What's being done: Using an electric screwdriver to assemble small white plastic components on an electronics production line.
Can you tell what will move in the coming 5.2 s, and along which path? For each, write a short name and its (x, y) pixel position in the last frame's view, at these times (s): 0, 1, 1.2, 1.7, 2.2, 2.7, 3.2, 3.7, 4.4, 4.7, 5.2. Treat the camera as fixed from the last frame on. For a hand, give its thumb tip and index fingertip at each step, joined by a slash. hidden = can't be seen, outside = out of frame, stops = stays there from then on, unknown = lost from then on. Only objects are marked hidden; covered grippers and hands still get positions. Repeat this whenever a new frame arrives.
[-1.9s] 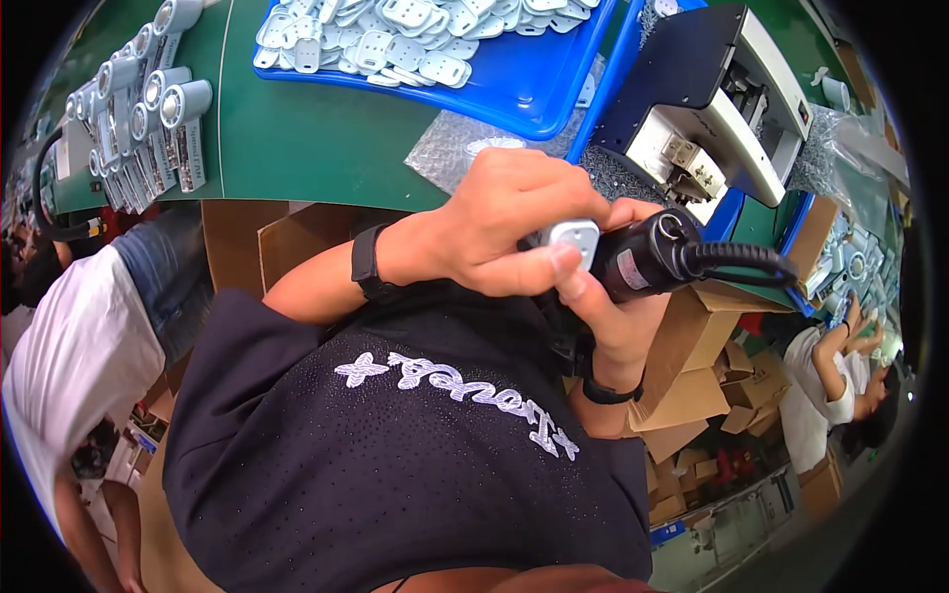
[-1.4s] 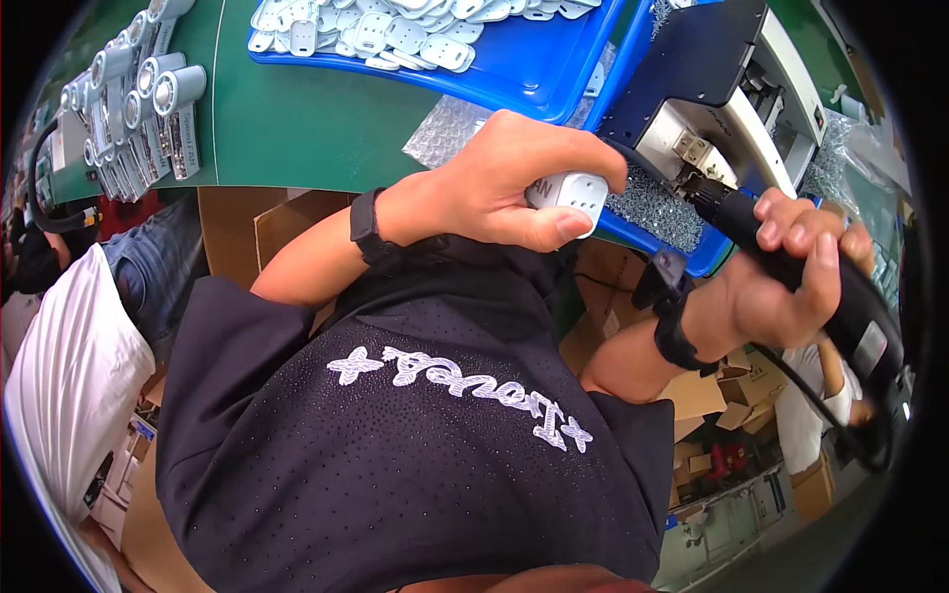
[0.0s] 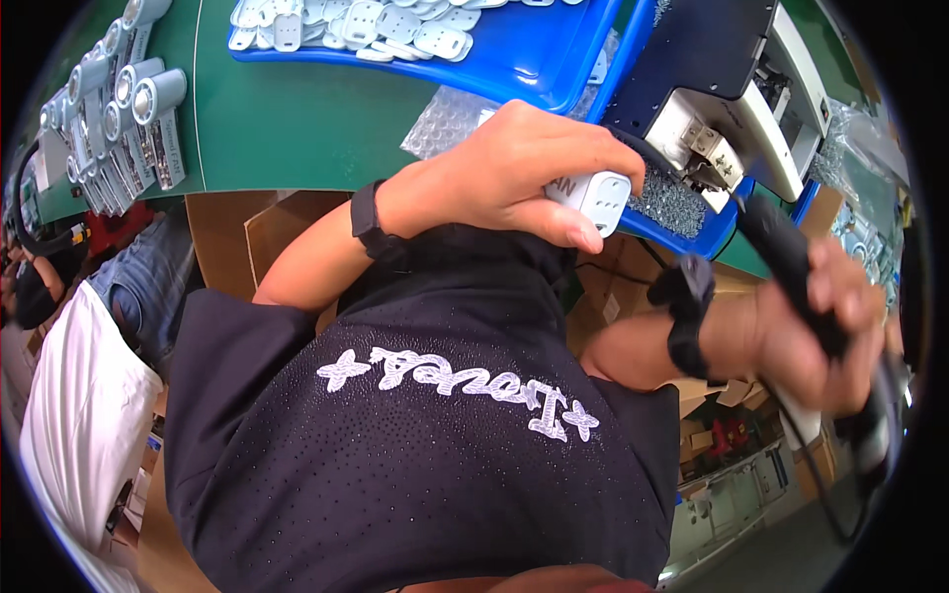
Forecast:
black electric screwdriver: (813, 304) (750, 337) (756, 358) (786, 341) (782, 311) (783, 323) (641, 258) (649, 215) (662, 172) (614, 102) (581, 71)
pale blue handheld fan body: (566, 187) (572, 197) (575, 196) (578, 191) (579, 197) (568, 206) outside outside outside outside outside
left hand: (588, 282)/(627, 184) (596, 285)/(627, 187) (600, 285)/(629, 187) (604, 274)/(632, 178) (602, 285)/(630, 185) (610, 253)/(627, 165) unknown
right hand: (862, 333)/(886, 313) (815, 514)/(878, 432) (809, 486)/(856, 428) (848, 393)/(865, 345) (834, 460)/(885, 362) (829, 424)/(868, 349) (567, 229)/(652, 187) (567, 186)/(632, 141) (586, 151)/(638, 104) (554, 106)/(603, 73) (545, 80)/(599, 53)

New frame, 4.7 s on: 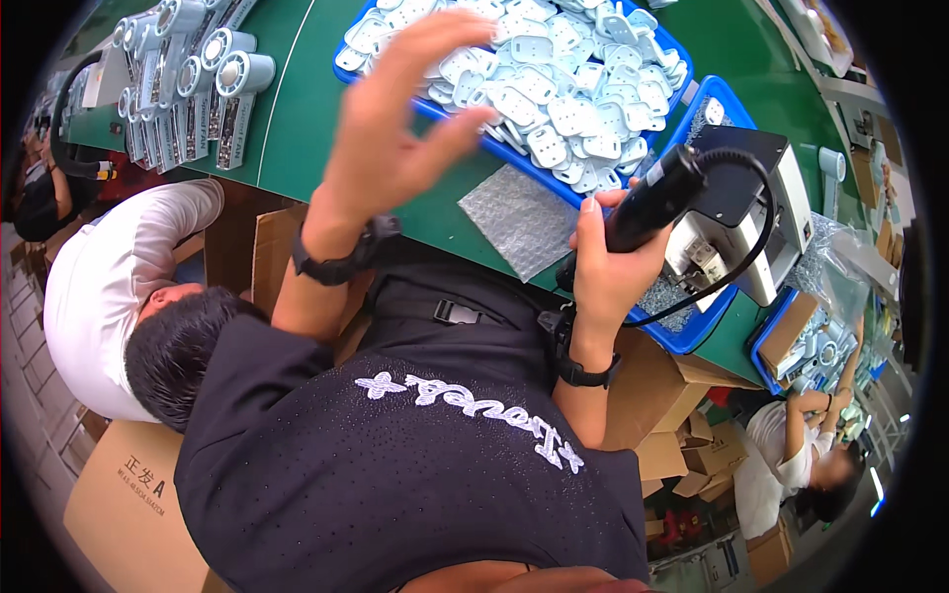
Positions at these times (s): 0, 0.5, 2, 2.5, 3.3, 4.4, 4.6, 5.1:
black electric screwdriver: (641, 211) (620, 179) (733, 376) (746, 402) (719, 434) (739, 420) (730, 434) (728, 402)
pale blue handheld fan body: outside (679, 9) hidden hidden hidden hidden hidden hidden
pale blue handheld fan body: (237, 107) (236, 106) (582, 306) (593, 310) (595, 319) (610, 315) (608, 311) (621, 310)
small white plastic end cap: hidden hidden (605, 321) (615, 322) (623, 329) (634, 324) (631, 319) (643, 313)
left hand: (485, 110)/(484, 38) (254, 132)/(217, 116) (593, 356)/(618, 291) (608, 358)/(631, 292) (612, 364)/(636, 296) (623, 356)/(646, 291) (621, 352)/(644, 289) (632, 350)/(653, 284)
right hand: (594, 205)/(637, 184) (589, 180)/(637, 166) (705, 362)/(746, 329) (784, 436)/(813, 401) (754, 531)/(811, 478) (776, 490)/(803, 445) (771, 520)/(814, 474) (754, 498)/(793, 447)

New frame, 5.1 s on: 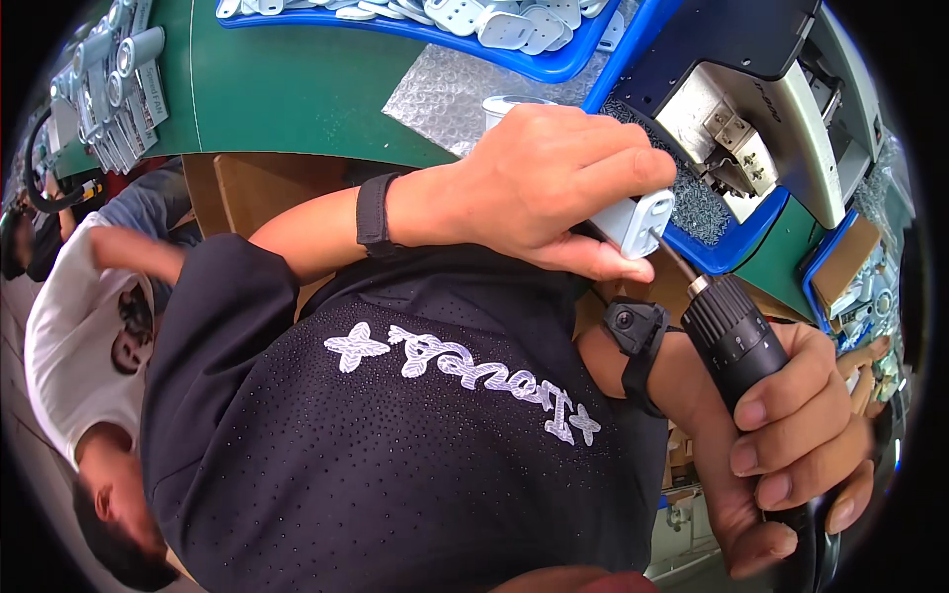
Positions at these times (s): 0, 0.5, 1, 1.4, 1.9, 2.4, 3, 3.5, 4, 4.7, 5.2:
black electric screwdriver: (764, 397) (827, 299) (809, 386) (811, 358) (776, 405) (762, 417) (759, 456) outside outside (703, 95) (702, 248)
pale blue handheld fan body: (611, 218) (609, 216) (608, 214) (605, 218) (603, 211) (601, 219) (532, 186) outside hidden hidden hidden
pale blue handheld fan body: (145, 74) (145, 74) (145, 74) (145, 74) (145, 74) (145, 74) (145, 74) (145, 74) (145, 74) (192, 123) (543, 224)
small white plastic end cap: (648, 224) (648, 224) (648, 224) (644, 228) (642, 222) (642, 230) (590, 205) hidden hidden hidden hidden
small white plastic end cap: hidden hidden hidden hidden hidden hidden hidden hidden hidden (552, 138) (570, 241)
right hand: (749, 570)/(828, 519) (875, 359)/(888, 292) (840, 481)/(866, 408) (863, 413)/(846, 344) (802, 520)/(860, 456) (750, 565)/(833, 502) (765, 550)/(845, 488) outside outside (603, 127)/(634, 3) (601, 222)/(683, 149)

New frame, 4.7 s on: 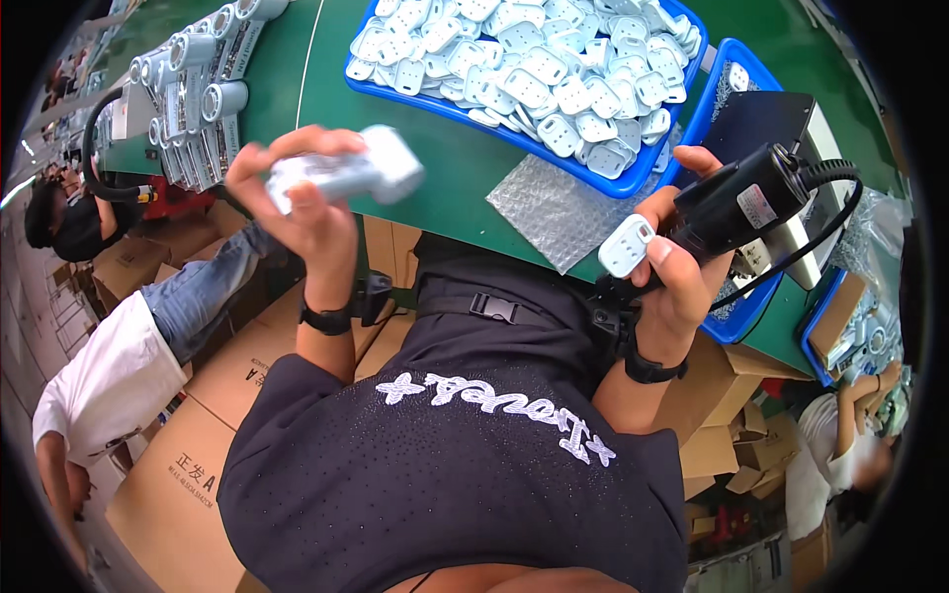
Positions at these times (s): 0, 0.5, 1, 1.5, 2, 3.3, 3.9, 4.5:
black electric screwdriver: (719, 215) (716, 314) (824, 347) (740, 451) (748, 460) (748, 471) (730, 450) (730, 421)
pale blue handheld fan body: (344, 173) (616, 303) (607, 313) (630, 305) (633, 310) (637, 313) (638, 311) hidden
small white plastic end cap: (626, 245) (630, 315) (626, 324) (651, 314) (656, 317) (659, 319) (661, 319) hidden
left hand: (306, 202)/(270, 141) (632, 364)/(657, 279) (635, 367)/(645, 302) (651, 368)/(677, 292) (658, 363)/(683, 293) (645, 334)/(680, 293) (648, 347)/(685, 297) outside
right hand: (662, 240)/(680, 146) (652, 302)/(704, 249) (837, 323)/(865, 306) (756, 567)/(833, 532) unknown

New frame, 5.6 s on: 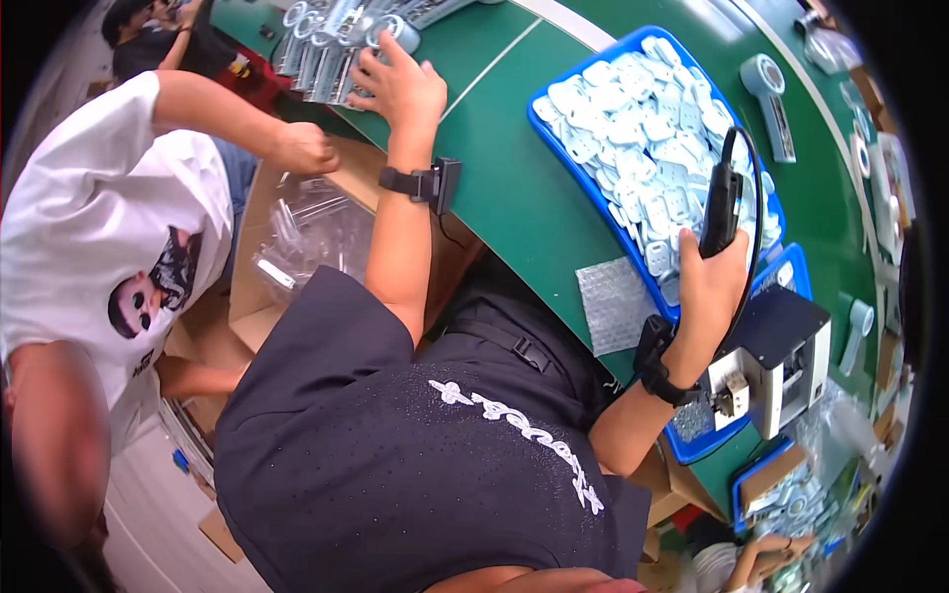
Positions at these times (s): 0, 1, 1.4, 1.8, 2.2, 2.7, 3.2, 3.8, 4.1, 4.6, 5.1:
black electric screwdriver: (719, 222) (699, 441) (723, 545) (712, 546) (709, 532) (706, 527) (701, 506) (711, 495) (705, 500) (736, 491) (695, 517)
pale blue handheld fan body: (380, 56) (657, 389) (662, 425) (653, 417) (652, 413) (648, 411) (643, 403) (643, 386) (640, 389) (644, 391) (647, 396)
small white plastic end cap: hidden (654, 418) (672, 439) (668, 431) (667, 427) (664, 425) (658, 417) (657, 405) (653, 407) (658, 409) (662, 413)
left hand: (413, 64)/(371, 39) (634, 452)/(677, 390) (661, 463)/(677, 425) (636, 468)/(674, 416) (638, 462)/(675, 412) (635, 458)/(672, 408) (626, 450)/(665, 399) (617, 433)/(670, 378) (616, 431)/(666, 377) (620, 437)/(671, 378) (624, 441)/(675, 383)
right hand: (686, 229)/(719, 235) (658, 420)/(697, 401) (716, 572)/(764, 523) outside/(759, 559) outside/(765, 579) outside/(762, 577) outside/(749, 549) (715, 591)/(772, 524) outside/(767, 534) (736, 558)/(768, 492) outside/(735, 559)

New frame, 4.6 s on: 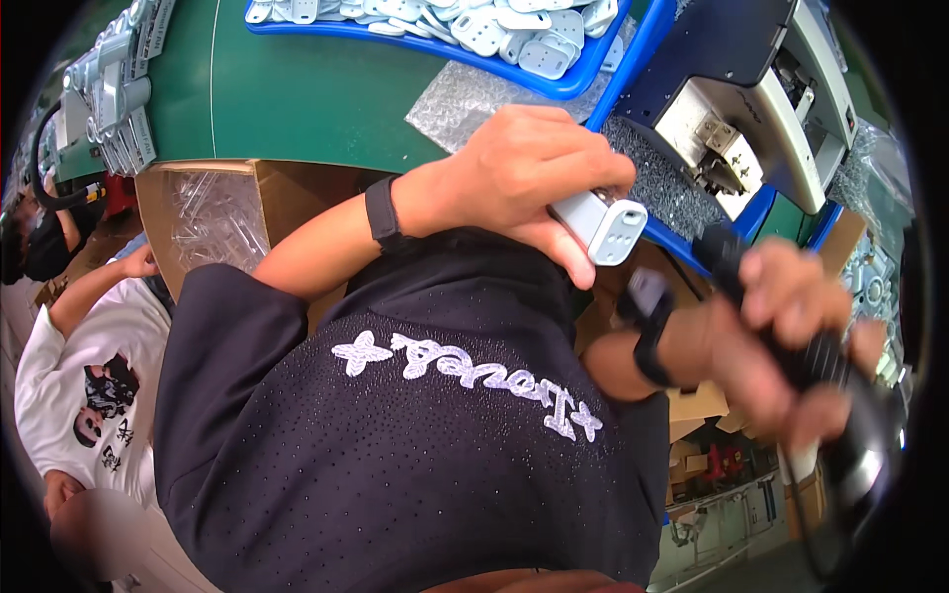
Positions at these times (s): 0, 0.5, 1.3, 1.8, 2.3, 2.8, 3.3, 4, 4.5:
black electric screwdriver: (801, 356) (726, 435) (761, 161) outside (640, 34) (748, 167) (685, 222) (774, 439) (776, 399)
pale blue handheld fan body: hidden hidden hidden (108, 81) (109, 75) (174, 89) (559, 223) (582, 185) (587, 191)
small white plastic end cap: hidden hidden hidden hidden (550, 55) (649, 170) (595, 242) (621, 202) (628, 206)
right hand: (812, 499)/(858, 354) outside/(790, 552) (634, 92)/(728, 50) (554, 19)/outside (547, 30)/outside (662, 151)/(723, 56) (606, 228)/(673, 158) (758, 585)/(857, 472) unknown

